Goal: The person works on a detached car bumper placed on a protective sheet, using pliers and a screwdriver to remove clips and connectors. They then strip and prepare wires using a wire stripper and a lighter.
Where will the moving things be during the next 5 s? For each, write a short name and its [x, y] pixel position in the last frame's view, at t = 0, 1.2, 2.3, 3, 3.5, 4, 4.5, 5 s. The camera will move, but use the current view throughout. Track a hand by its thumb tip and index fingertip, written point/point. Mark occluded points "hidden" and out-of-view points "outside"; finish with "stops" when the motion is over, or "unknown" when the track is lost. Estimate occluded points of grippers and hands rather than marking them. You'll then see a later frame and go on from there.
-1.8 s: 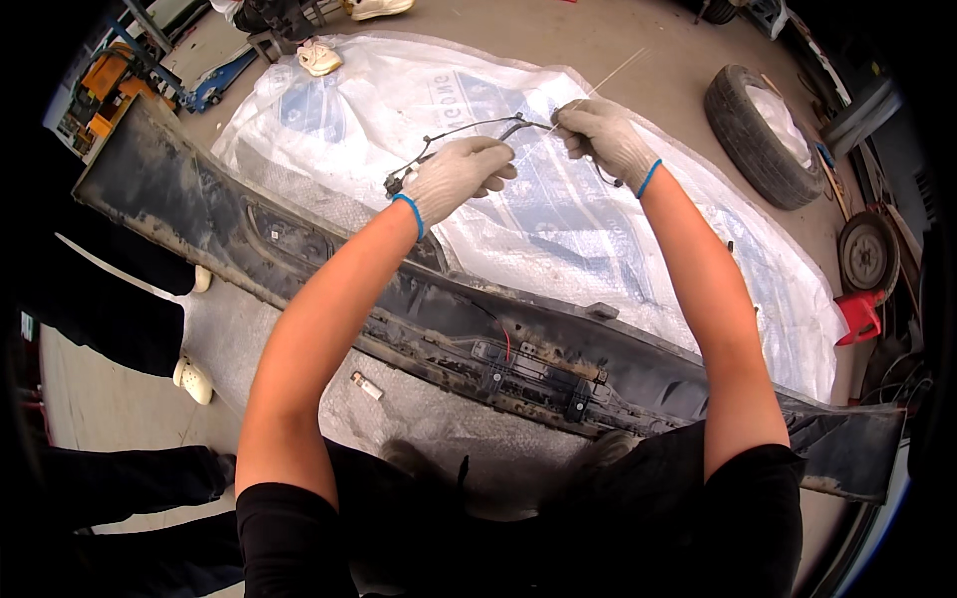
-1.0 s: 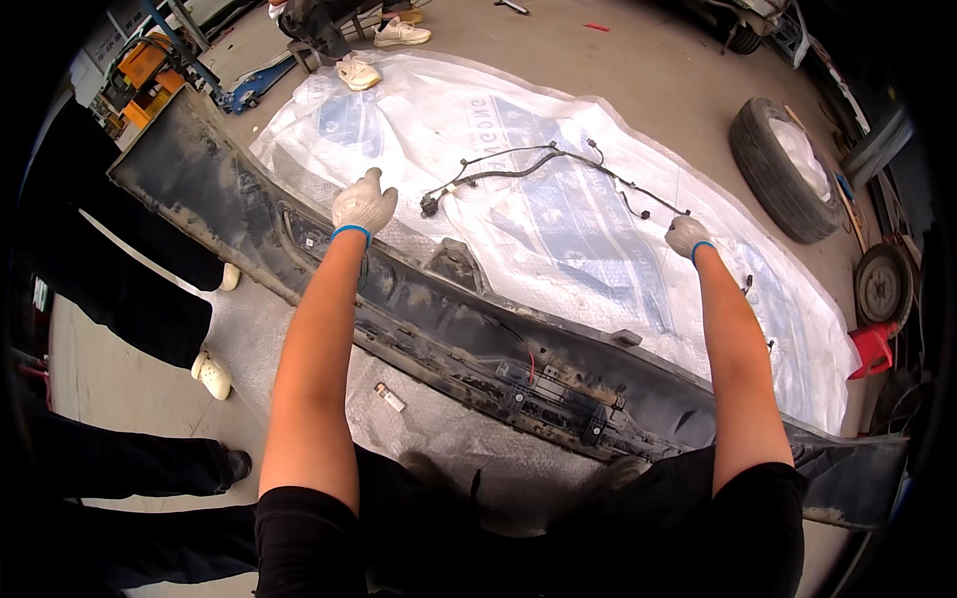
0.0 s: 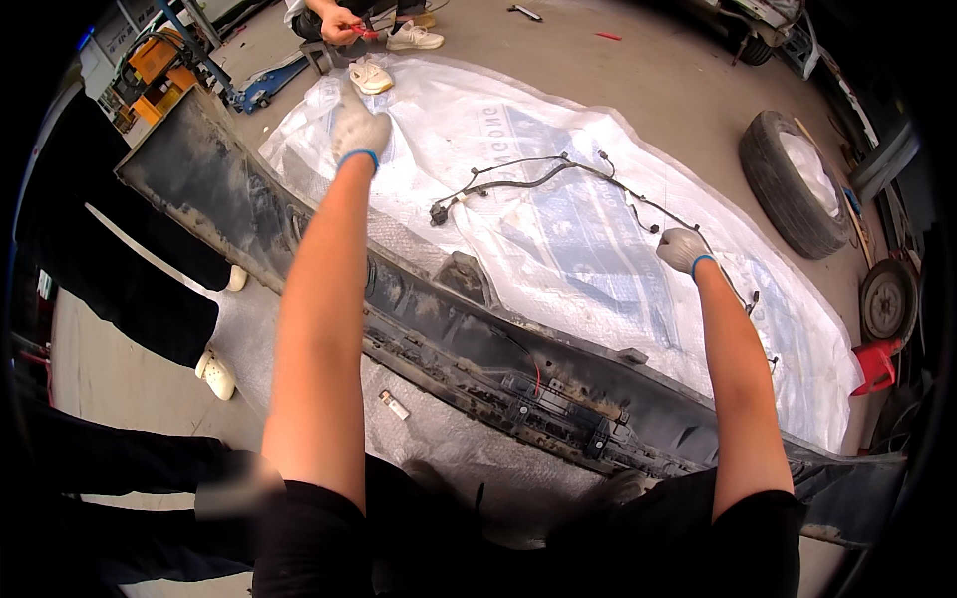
red lighter: [363, 31] [540, 182] [549, 166] stops
thin metal wire: hidden [629, 85] [677, 86] [667, 91] [665, 92] [663, 92] [659, 96] [655, 99]
left hand: [377, 116]/[341, 84] [522, 123]/[563, 188] [537, 116]/[560, 172] [534, 116]/[558, 173] [535, 118]/[557, 177] stops
right hand: [662, 249]/[665, 250] [592, 77]/[574, 81] [658, 88]/[631, 87] [651, 90]/[627, 92] [648, 92]/[624, 95] [647, 94]/[622, 95] [644, 96]/[621, 98] [641, 99]/[617, 102]

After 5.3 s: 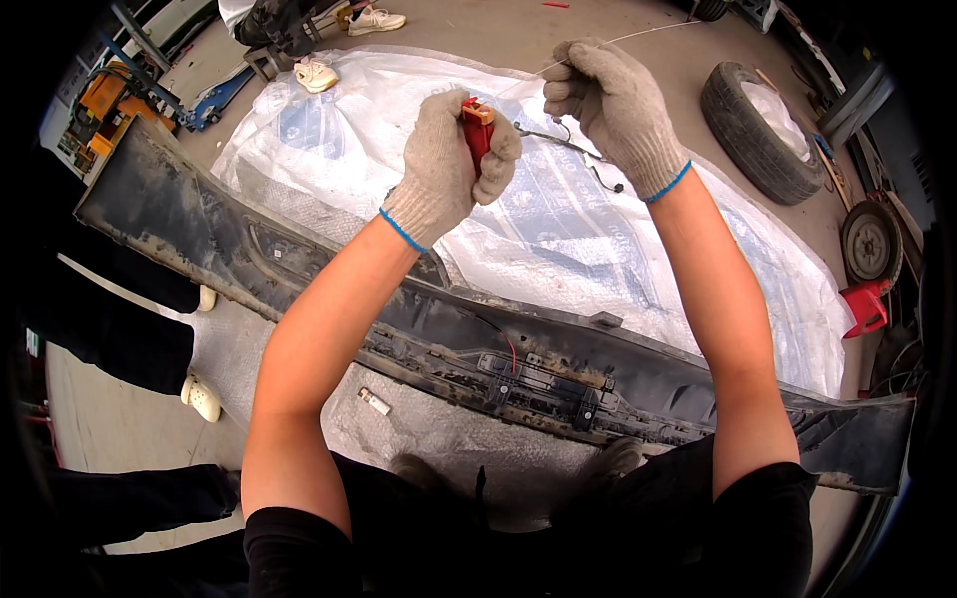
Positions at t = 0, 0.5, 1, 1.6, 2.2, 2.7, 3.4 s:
red lighter: [477, 133] [478, 133] [478, 134] [477, 134] [479, 137] [469, 135] [485, 234]
left hand: [462, 89]/[491, 142] [462, 90]/[492, 143] [462, 89]/[492, 142] [461, 90]/[491, 143] [464, 95]/[493, 147] [442, 84]/[485, 143] [497, 243]/[472, 237]

